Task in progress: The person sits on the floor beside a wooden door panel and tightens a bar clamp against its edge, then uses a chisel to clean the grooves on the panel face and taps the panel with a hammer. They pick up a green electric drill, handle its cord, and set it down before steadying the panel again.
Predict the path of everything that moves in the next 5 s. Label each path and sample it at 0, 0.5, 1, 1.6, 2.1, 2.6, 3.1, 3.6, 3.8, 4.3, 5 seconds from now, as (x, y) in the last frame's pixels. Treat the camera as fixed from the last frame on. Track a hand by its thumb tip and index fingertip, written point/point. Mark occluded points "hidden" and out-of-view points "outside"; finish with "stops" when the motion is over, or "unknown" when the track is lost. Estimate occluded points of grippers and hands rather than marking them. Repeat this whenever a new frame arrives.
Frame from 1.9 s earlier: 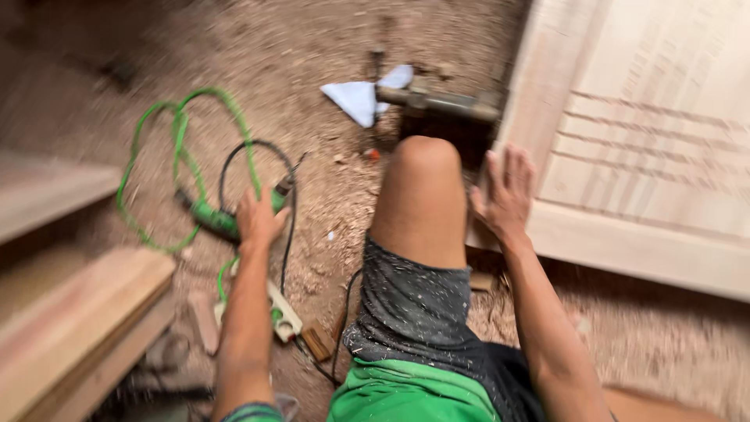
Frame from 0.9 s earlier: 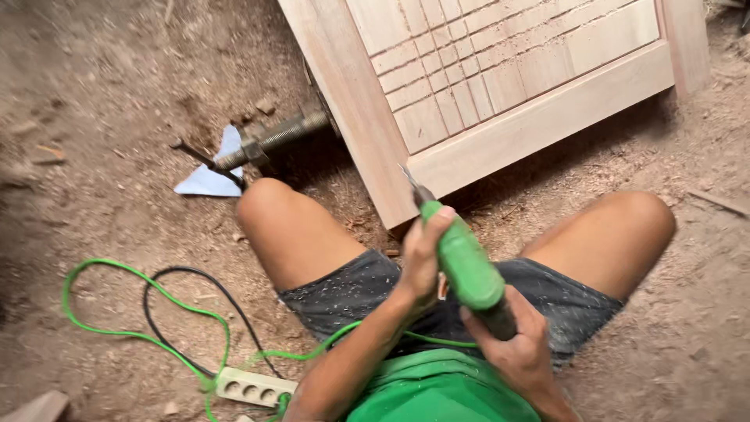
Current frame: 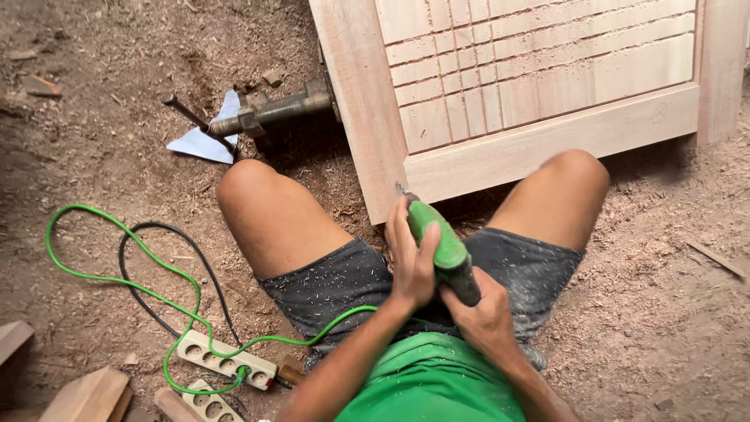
green corded electric drill: (438, 238) (418, 232) (417, 223) (424, 228) (429, 219) (432, 220) (431, 207) (428, 213) (441, 232) (469, 243) (437, 252)
left hand: (439, 229)/(415, 206) (441, 252)/(442, 244) (434, 235)/(432, 228) (428, 225)/(430, 224) (436, 219)/(441, 208) (435, 218)/(440, 202) (436, 209)/(438, 191) (435, 205)/(440, 201) (456, 228)/(461, 223) (500, 258)/(491, 255) (452, 270)/(453, 255)
right hand: (444, 287)/(452, 278) (436, 287)/(444, 277) (441, 271)/(445, 255) (448, 256)/(452, 245) (460, 249)/(463, 229) (460, 233)/(465, 216) (458, 218)/(459, 198) (458, 237)/(458, 219) (474, 262)/(471, 237) (499, 285)/(500, 267) (471, 291)/(477, 273)

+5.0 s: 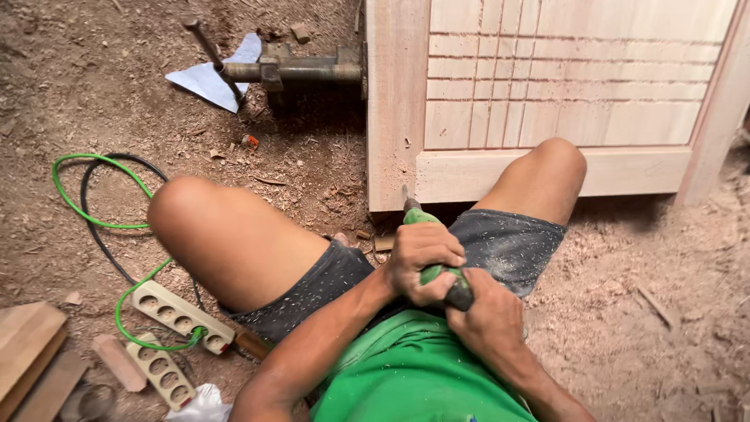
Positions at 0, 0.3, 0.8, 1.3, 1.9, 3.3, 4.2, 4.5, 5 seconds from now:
green corded electric drill: (431, 253) (425, 251) (425, 238) (421, 218) (433, 236) (474, 246) (656, 197) outside outside
left hand: (448, 274)/(452, 260) (434, 278)/(443, 253) (431, 255)/(439, 230) (425, 218)/(431, 205) (439, 235)/(447, 230) (461, 291)/(474, 276) (603, 227)/(596, 216) outside outside
right hand: (453, 296)/(462, 281) (442, 300)/(451, 279) (445, 278)/(455, 252) (445, 243)/(455, 224) (456, 259)/(461, 239) (454, 301)/(494, 266) (720, 247)/(718, 203) outside outside

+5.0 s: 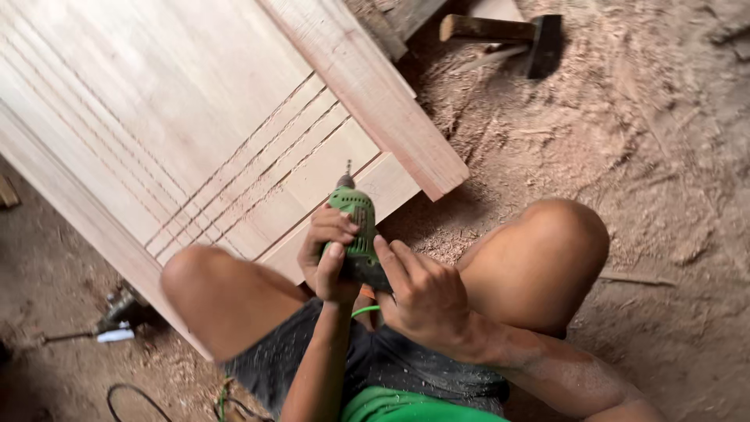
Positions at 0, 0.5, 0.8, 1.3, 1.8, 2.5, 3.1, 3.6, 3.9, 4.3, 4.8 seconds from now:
green corded electric drill: (354, 227) (388, 226) (387, 220) (385, 216) (388, 208) (396, 202) (401, 186) (398, 207) (389, 236) (400, 235) (404, 227)
left hand: (339, 253)/(347, 241) (359, 237)/(372, 230) (360, 225)/(375, 219) (371, 230)/(379, 219) (372, 236)/(388, 218) (386, 216)/(401, 197) (381, 181)/(394, 172) (372, 203)/(388, 195) (370, 258)/(383, 244) (383, 258)/(395, 244) (388, 247)/(400, 236)
right hand: (379, 290)/(381, 236) (394, 285)/(406, 240) (392, 276)/(407, 232) (389, 274)/(409, 259) (394, 254)/(416, 254) (422, 239)/(428, 225) (425, 207)/(431, 198) (423, 238)/(424, 228) (408, 291)/(419, 257) (414, 295)/(425, 257) (415, 288)/(428, 248)

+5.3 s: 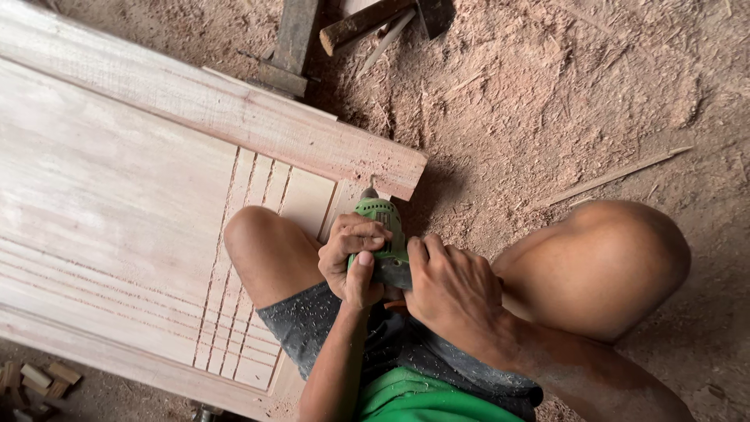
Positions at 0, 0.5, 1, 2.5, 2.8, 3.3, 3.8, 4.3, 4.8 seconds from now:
green corded electric drill: (379, 234) (377, 226) (386, 223) (376, 170) (394, 149) (297, 258) outside outside (521, 419)
left hand: (369, 256)/(377, 243) (361, 246)/(367, 229) (370, 237)/(373, 216) (360, 171)/(372, 172) (326, 193)/(320, 143) (198, 244)/(233, 241) outside outside outside
right hand: (417, 281)/(422, 250) (405, 254)/(421, 245) (423, 240)/(423, 229) (417, 203)/(408, 183) (442, 200)/(431, 172) (358, 318)/(341, 278) (349, 173)/(329, 137) (306, 146)/(296, 132) (317, 60)/(307, 34)

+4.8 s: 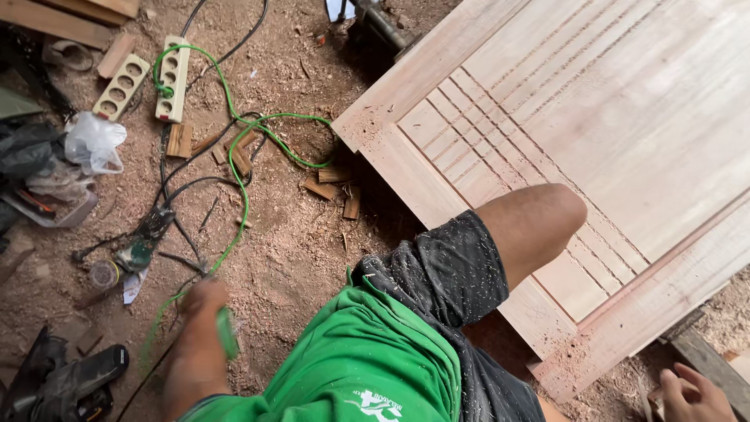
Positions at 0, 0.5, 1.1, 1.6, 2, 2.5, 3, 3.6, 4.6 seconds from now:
green corded electric drill: (223, 328) (194, 369) (238, 272) (230, 265) (224, 259) stops
left hand: (222, 286)/(210, 295) (182, 317)/(169, 323) (227, 239)/(211, 243) (313, 224)/(311, 214) (309, 290)/(312, 278) (283, 390)/(278, 369) (240, 359)/(236, 344) (121, 208)/(102, 193) (140, 199)/(120, 188)
right hand: (663, 368)/(680, 365) (674, 336)/(688, 336) (669, 397)/(669, 396) outside (616, 296)/(617, 303) (508, 214)/(532, 189) (477, 248)/(507, 198) (474, 240)/(506, 191) (473, 240)/(506, 190)

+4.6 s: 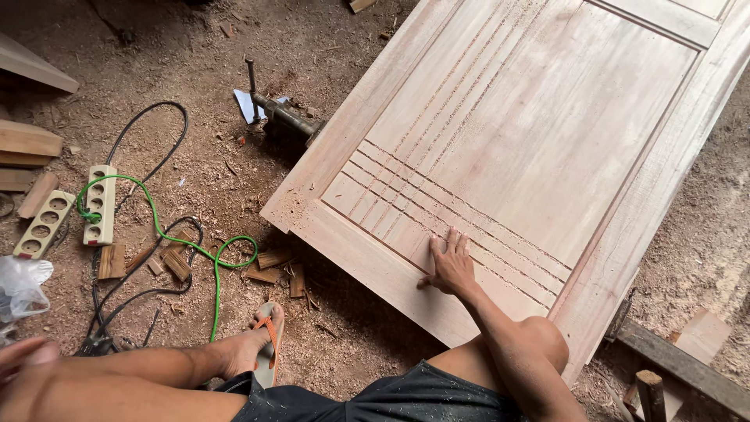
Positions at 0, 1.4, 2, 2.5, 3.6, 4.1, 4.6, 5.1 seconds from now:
left hand: (61, 337)/(40, 330) (395, 328)/(394, 289) (397, 344)/(398, 302) (397, 354)/(399, 303) (396, 352)/(400, 306) (401, 349)/(397, 307) (403, 262)/(397, 231) (423, 232)/(404, 202)
right hand: (417, 289)/(434, 236) (425, 289)/(433, 262) (420, 294)/(430, 261) (395, 261)/(420, 228) (401, 277)/(419, 253) (424, 274)/(435, 256) (459, 256)/(496, 241) (487, 189)/(523, 182)

